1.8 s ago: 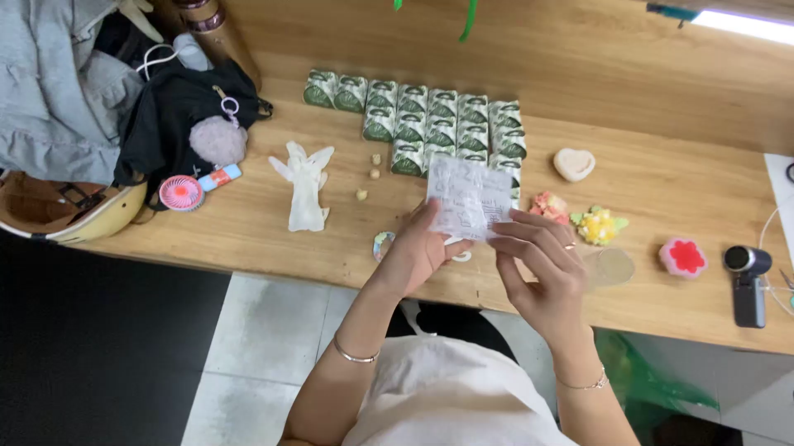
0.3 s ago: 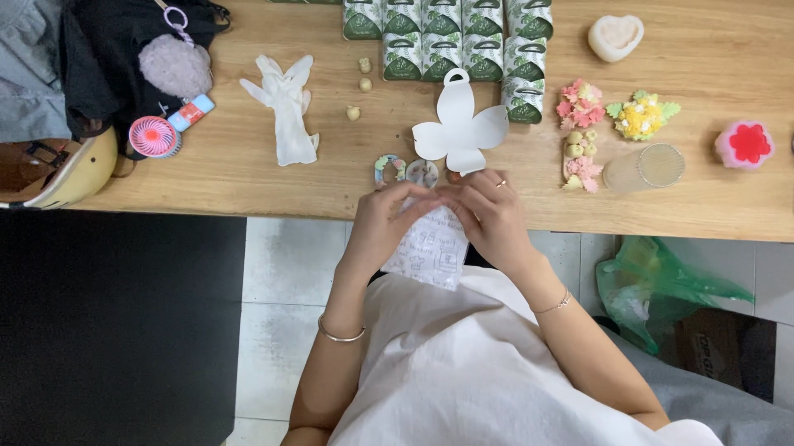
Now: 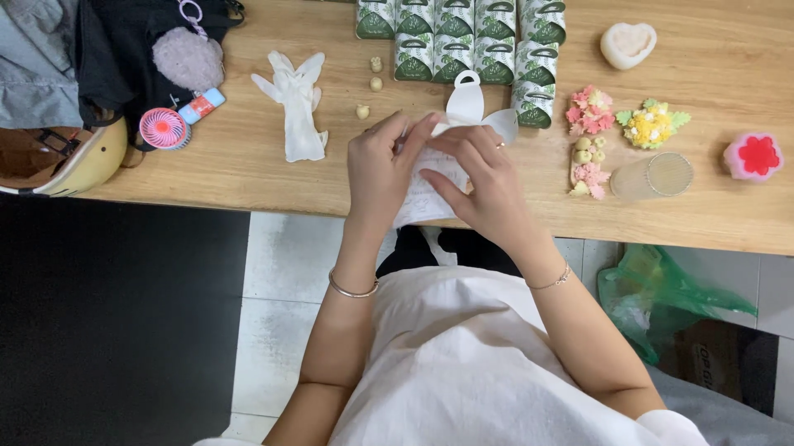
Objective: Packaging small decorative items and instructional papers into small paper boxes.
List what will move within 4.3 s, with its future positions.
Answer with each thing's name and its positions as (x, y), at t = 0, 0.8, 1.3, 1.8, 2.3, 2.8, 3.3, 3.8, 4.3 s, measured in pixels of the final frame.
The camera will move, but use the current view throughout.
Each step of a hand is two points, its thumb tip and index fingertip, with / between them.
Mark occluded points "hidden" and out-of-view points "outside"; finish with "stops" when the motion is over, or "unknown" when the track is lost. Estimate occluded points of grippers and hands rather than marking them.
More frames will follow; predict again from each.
printed translucent plastic bag: (431, 183) (444, 173) (452, 242) (405, 197) (402, 201) (427, 139) (440, 94) (436, 95) (429, 89)
small orange rose ornament: (464, 176) (464, 176) (464, 176) (464, 176) (476, 181) (561, 60) (663, 13) (663, 35) (632, 30)
left hand: (431, 120)/(414, 137) (466, 155)/(469, 139) (460, 277)/(470, 191) (421, 224)/(401, 160) (419, 233)/(402, 162) (448, 185)/(425, 90) (478, 155)/(443, 13) (471, 149)/(438, 18) (464, 142)/(426, 16)
right hand: (433, 170)/(441, 142) (446, 203)/(444, 179) (467, 256)/(465, 246) (456, 205)/(480, 187) (471, 192)/(482, 186) (522, 87)/(547, 40) (567, 59)/outside (646, 31)/(575, 41) (625, 17)/(563, 25)

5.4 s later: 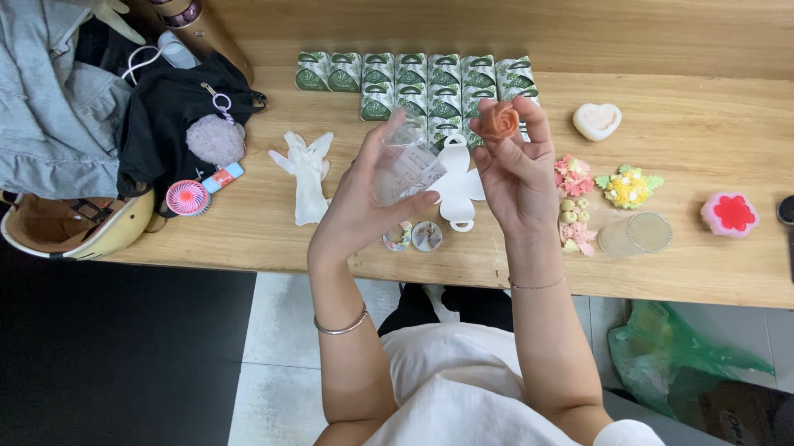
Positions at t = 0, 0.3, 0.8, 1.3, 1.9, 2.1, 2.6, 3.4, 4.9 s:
printed translucent plastic bag: (407, 165) (408, 164) (418, 169) (433, 175) (431, 160) (432, 154) (439, 147) (444, 140) (456, 166)
small orange rose ornament: (499, 121) (484, 122) (454, 154) (435, 158) (431, 149) (428, 149) (427, 149) (413, 165) (450, 191)
left hand: (437, 203)/(400, 113) (440, 208)/(401, 108) (437, 217)/(414, 115) (466, 228)/(438, 117) (418, 152)/(420, 137) (409, 144)/(408, 131) (417, 134)/(420, 126) (432, 164)/(411, 132) (409, 145)/(406, 127)
right hand: (505, 144)/(520, 101) (481, 151)/(505, 104) (472, 134)/(450, 151) (446, 153)/(453, 153) (455, 158)/(451, 152) (455, 171)/(455, 157) (471, 185)/(458, 177) (502, 152)/(526, 127) (476, 153)/(476, 148)

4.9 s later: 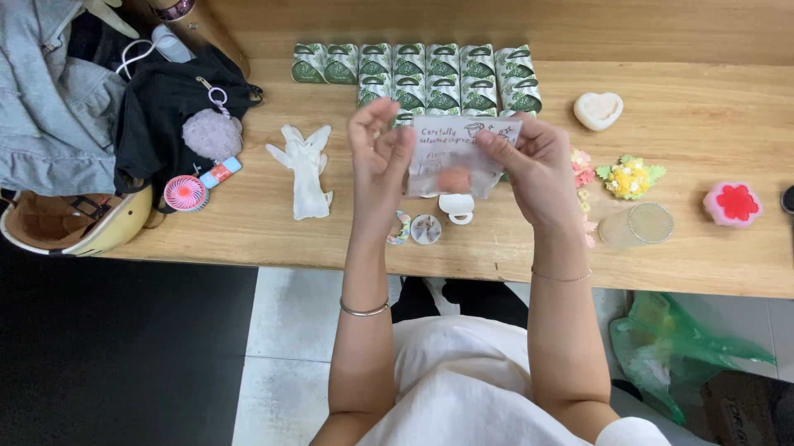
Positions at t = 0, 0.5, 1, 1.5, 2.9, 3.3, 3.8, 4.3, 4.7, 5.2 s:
printed translucent plastic bag: (459, 154) (457, 147) (458, 138) (461, 130) (483, 162) (476, 204) (472, 202) (482, 200) (485, 197) (460, 180)
small orange rose ornament: (453, 180) (456, 175) (459, 164) (459, 156) hidden (476, 207) (480, 202) (482, 199) (485, 196) (468, 182)
green and white folding paper box: (457, 202) (457, 202) (457, 202) (457, 202) (457, 202) (457, 202) (457, 202) (426, 53) (444, 114) (442, 90)
left hand: (411, 132)/(408, 113) (464, 185)/(460, 137) (468, 185)/(456, 119) (458, 175)/(452, 137) (487, 210)/(483, 155) (486, 216)/(474, 197) (471, 195)/(462, 201) (443, 164)/(425, 147) (440, 165)/(429, 159) (437, 173)/(446, 165)
right hand: (480, 140)/(480, 135) (478, 132)/(475, 125) (478, 134)/(473, 122) (488, 128)/(479, 123) (491, 159)/(486, 153) (504, 187)/(498, 179) (491, 198)/(486, 194) (496, 190)/(485, 188) (499, 186)/(489, 188) (475, 171)/(473, 167)

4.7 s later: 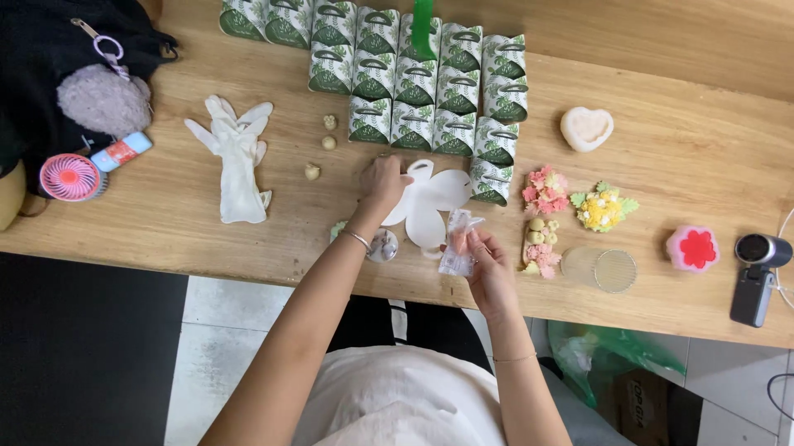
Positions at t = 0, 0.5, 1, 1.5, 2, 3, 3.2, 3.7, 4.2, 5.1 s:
printed translucent plastic bag: (459, 244) (434, 243) (424, 284) (419, 265) hidden hidden hidden hidden hidden hidden
small orange rose ornament: (459, 243) (444, 253) (433, 259) (419, 266) hidden hidden hidden hidden hidden hidden
green and white folding paper box: (424, 198) (438, 244) (432, 306) (422, 281) (427, 286) (415, 314) (424, 317) (426, 316) (425, 310) (434, 314)
left hand: (413, 179)/(400, 170) (408, 229)/(419, 212) (431, 298)/(429, 271) (415, 279)/(409, 251) (430, 280)/(398, 235) (345, 251)/(395, 209) (400, 274)/(431, 254) (435, 305)/(434, 285) (424, 286)/(420, 275) (386, 269)/(415, 240)
right hand: (476, 236)/(465, 232) (454, 244)/(451, 234) (443, 286)/(461, 259) (469, 286)/(471, 262) (446, 317)/(463, 275) (452, 309)/(448, 279) (449, 312)/(444, 288) (444, 321)/(445, 284) (436, 309)/(442, 284) (513, 297)/(535, 264)

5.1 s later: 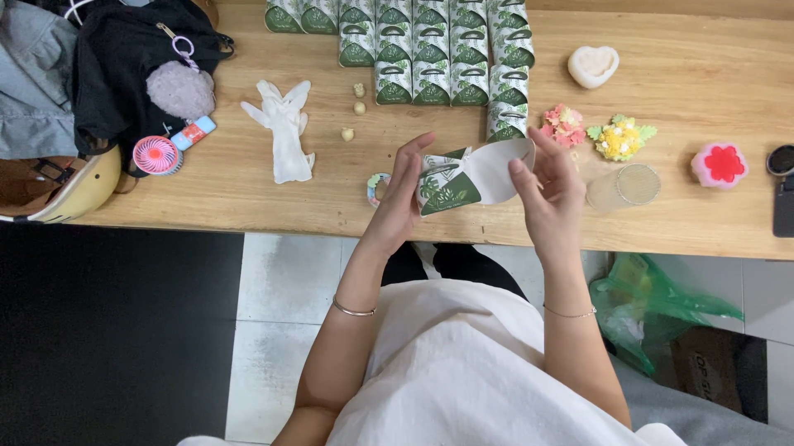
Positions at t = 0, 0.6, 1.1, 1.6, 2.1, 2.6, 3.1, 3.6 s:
green and white folding paper box: (452, 183) (441, 185) (438, 192) (434, 196) (463, 127) (459, 128) (465, 123) (465, 123)
left hand: (410, 156)/(432, 136) (434, 166)/(436, 141) (430, 180)/(440, 148) (428, 188)/(417, 151) (352, 212)/(336, 197) (351, 206)/(339, 189) (321, 1)/outside unknown
right hand: (518, 164)/(533, 133) (464, 192)/(461, 169) (454, 203)/(449, 189) (451, 204)/(451, 195) (471, 127)/(463, 122) (464, 135)/(455, 109) outside unknown

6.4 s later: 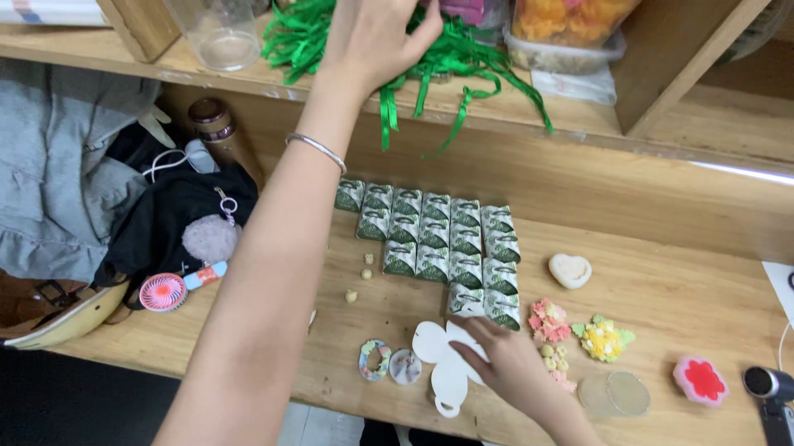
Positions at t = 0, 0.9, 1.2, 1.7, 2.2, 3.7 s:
green and white folding paper box: (452, 357) (440, 329) (440, 329) (440, 329) (440, 329) hidden
pink packet: (462, 9) (462, 9) (443, 2) outside outside outside
right hand: (454, 351)/(450, 318) (462, 57)/(452, 40) (464, 57)/(457, 32) (465, 8)/outside outside (453, 0)/outside

